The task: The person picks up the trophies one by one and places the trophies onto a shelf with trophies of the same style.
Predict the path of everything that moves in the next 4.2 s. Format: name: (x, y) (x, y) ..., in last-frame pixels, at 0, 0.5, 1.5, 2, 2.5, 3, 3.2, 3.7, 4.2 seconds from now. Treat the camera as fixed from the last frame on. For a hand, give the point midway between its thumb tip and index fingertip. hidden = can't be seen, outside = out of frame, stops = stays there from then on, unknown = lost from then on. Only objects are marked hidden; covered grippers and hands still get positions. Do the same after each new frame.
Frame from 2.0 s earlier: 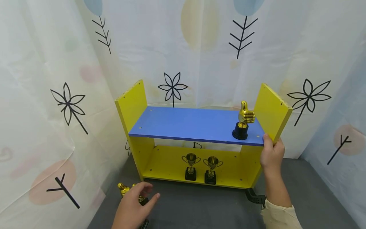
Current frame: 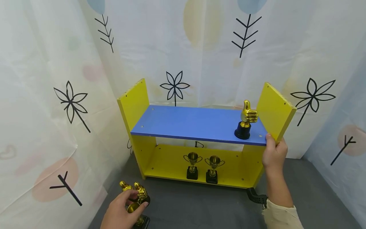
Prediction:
gold cup trophy with black square base: (138, 215) (138, 215) (138, 215) (139, 214) (140, 212) (141, 212) (141, 212) (143, 211) (145, 211)
left hand: (143, 202) (142, 203) (141, 210) (142, 208) (143, 207) (145, 207) (145, 207) stops

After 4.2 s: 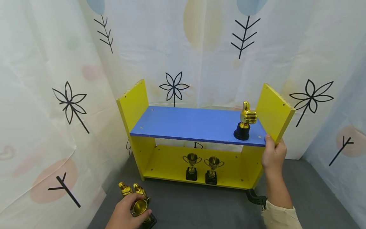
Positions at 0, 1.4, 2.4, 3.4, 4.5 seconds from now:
gold cup trophy with black square base: (144, 212) (149, 209) (155, 205) (161, 200) (162, 199)
left hand: (147, 207) (152, 205) (161, 199) (165, 194) (166, 194)

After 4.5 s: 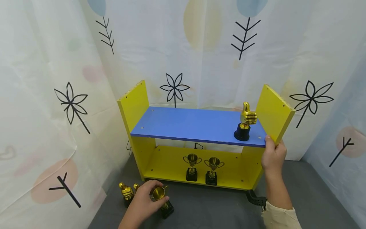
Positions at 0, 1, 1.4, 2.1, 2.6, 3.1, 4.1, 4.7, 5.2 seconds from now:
gold cup trophy with black square base: (162, 200) (163, 200) (163, 200) (164, 200) (164, 197) (165, 195) (167, 189) (166, 183) (167, 179)
left hand: (166, 195) (167, 195) (168, 195) (168, 195) (169, 192) (170, 190) (170, 183) (169, 177) (170, 173)

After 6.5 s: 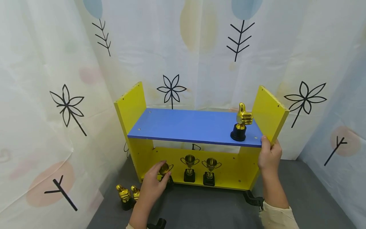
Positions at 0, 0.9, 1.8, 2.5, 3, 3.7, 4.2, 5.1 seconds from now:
gold cup trophy with black square base: (166, 175) (167, 173) (166, 173) (167, 173) (166, 172) (167, 172) (167, 170) (169, 168)
left hand: (169, 168) (168, 166) (169, 167) (169, 166) (166, 164) (167, 164) (168, 163) (170, 160)

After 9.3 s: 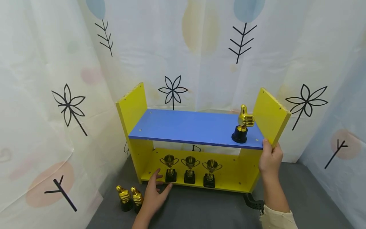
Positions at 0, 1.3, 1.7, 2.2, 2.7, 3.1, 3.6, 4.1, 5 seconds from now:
left hand: (165, 177) (165, 183) (160, 182) (157, 181) (154, 179) (152, 180) (152, 182) (153, 183) (148, 183)

